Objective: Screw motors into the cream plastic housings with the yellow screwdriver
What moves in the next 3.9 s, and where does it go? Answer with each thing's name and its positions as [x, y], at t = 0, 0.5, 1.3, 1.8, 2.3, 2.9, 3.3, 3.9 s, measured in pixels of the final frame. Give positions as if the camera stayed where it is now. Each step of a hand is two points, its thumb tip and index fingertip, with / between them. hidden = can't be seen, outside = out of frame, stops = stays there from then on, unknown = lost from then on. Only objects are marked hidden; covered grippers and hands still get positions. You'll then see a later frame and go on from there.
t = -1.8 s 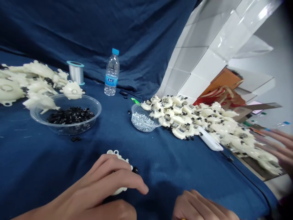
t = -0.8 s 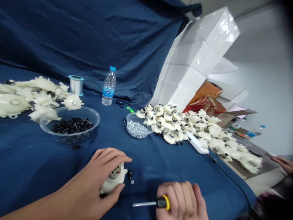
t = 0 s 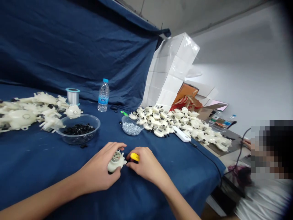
yellow-handled screwdriver: [135, 157] [180, 162] [140, 161] [140, 163] [141, 168] [144, 165] [144, 166] [142, 167]
small black plastic clip: [148, 157] [161, 150] [138, 163] [124, 171] [125, 175] [125, 180] [123, 182] [129, 180]
left hand: [117, 164]/[127, 146] [120, 163]/[125, 149] [121, 165]/[126, 154] [126, 161]/[127, 158] [122, 162]/[125, 163] [119, 164]/[125, 163] stops
right hand: [128, 163]/[127, 160] [165, 154]/[163, 147] [132, 160]/[122, 158] [133, 162]/[125, 159] [133, 164]/[126, 166] [136, 161]/[131, 163] [134, 161]/[133, 162] [131, 162]/[125, 157]

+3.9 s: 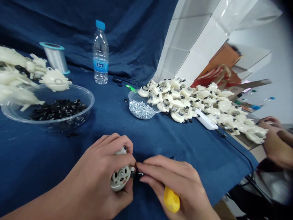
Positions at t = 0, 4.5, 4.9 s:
yellow-handled screwdriver: [172, 197] [159, 186] [163, 192]
small black plastic clip: [137, 174] [130, 173] [132, 172]
small silver screw: [141, 174] [133, 174] [133, 174]
left hand: [125, 173]/[133, 175] [124, 173]/[130, 170] [124, 168]/[136, 164]
right hand: [147, 175]/[137, 169] [135, 173]/[132, 176] [136, 174]/[135, 177]

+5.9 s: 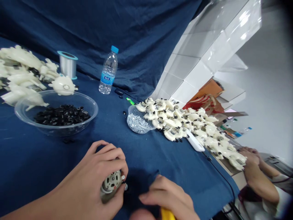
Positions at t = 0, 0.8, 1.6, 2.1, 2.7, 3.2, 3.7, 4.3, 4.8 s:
cream plastic housing with motor: [112, 184] [111, 185] [112, 186] [114, 189] [118, 186] [120, 185] [122, 185] [123, 187] [118, 191]
yellow-handled screwdriver: [166, 212] [153, 176] [163, 176] [151, 178] [148, 191] [146, 181] [147, 179] [148, 187] [167, 177]
small black plastic clip: [125, 186] [126, 189] [124, 188] [123, 188] [121, 191] hidden hidden hidden [122, 193]
left hand: [118, 181]/[123, 186] [118, 180]/[122, 186] [117, 185]/[123, 185] [121, 190]/[125, 187] [119, 190]/[118, 194] [117, 190]/[118, 194] [118, 191]/[118, 192] [119, 194]/[117, 195] [119, 194]/[118, 199]
right hand: [145, 207]/[148, 202] [195, 137]/[185, 174] [220, 155]/[158, 175] [181, 170]/[160, 181] [154, 200]/[155, 194] [148, 180]/[150, 182] [156, 179]/[159, 188] [152, 184]/[162, 196] [169, 178]/[174, 187]

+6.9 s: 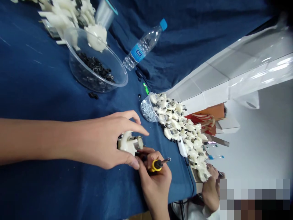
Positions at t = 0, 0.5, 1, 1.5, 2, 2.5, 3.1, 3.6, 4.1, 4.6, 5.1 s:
cream plastic housing with motor: [130, 144] [132, 141] [133, 138] [126, 134] [125, 134] [126, 131] [126, 134] [126, 135] stops
yellow-handled screwdriver: [157, 165] [156, 163] [155, 163] [172, 154] [148, 153] [143, 149] [141, 147] [168, 155] [166, 153] [164, 152] [165, 142]
small black plastic clip: hidden hidden hidden [131, 151] [138, 148] [136, 143] [139, 144] stops
left hand: [135, 160]/[145, 137] [146, 151]/[142, 140] [145, 147]/[141, 136] [134, 141]/[138, 135] [127, 140]/[137, 133] [127, 140]/[139, 133] [133, 151]/[138, 137] [132, 154]/[138, 136] [130, 156]/[138, 137] stops
right hand: [138, 155]/[148, 169] [137, 155]/[146, 168] [139, 155]/[147, 166] [171, 156]/[168, 152] [136, 149]/[136, 151] [133, 146]/[135, 142] [130, 148]/[136, 138] [158, 154]/[160, 145] [171, 156]/[162, 148] [169, 155]/[160, 149] [170, 144]/[163, 145]

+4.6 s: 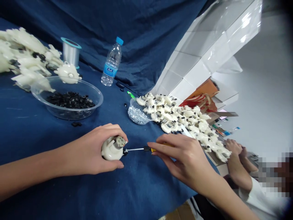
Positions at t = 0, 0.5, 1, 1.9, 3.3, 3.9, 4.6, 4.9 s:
yellow-handled screwdriver: [152, 149] [148, 140] [146, 139] [143, 138] [141, 140] [147, 137] [144, 137] [145, 136]
small black plastic clip: [125, 152] [124, 152] [123, 152] [122, 152] [120, 152] stops
right hand: [157, 150]/[148, 148] [151, 141]/[148, 143] [149, 138]/[147, 141] [149, 135]/[148, 141] [145, 137]/[151, 143] [151, 137]/[145, 141] [146, 136]/[147, 141] [146, 138]/[148, 140]

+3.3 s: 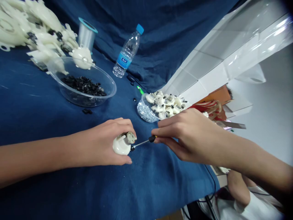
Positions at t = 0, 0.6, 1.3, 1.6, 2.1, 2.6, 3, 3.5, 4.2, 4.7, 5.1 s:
yellow-handled screwdriver: [153, 139] [160, 137] [157, 136] [158, 136] [156, 134] [157, 135] [156, 136] [157, 135] [157, 138] stops
right hand: [160, 137]/[164, 144] [165, 138]/[158, 141] [160, 136]/[159, 141] [159, 139]/[161, 140] [158, 135]/[158, 135] [158, 136]/[155, 137] [157, 137]/[162, 141] [159, 137]/[165, 142] [157, 142]/[162, 145] [159, 140]/[159, 140] [158, 139]/[158, 143]

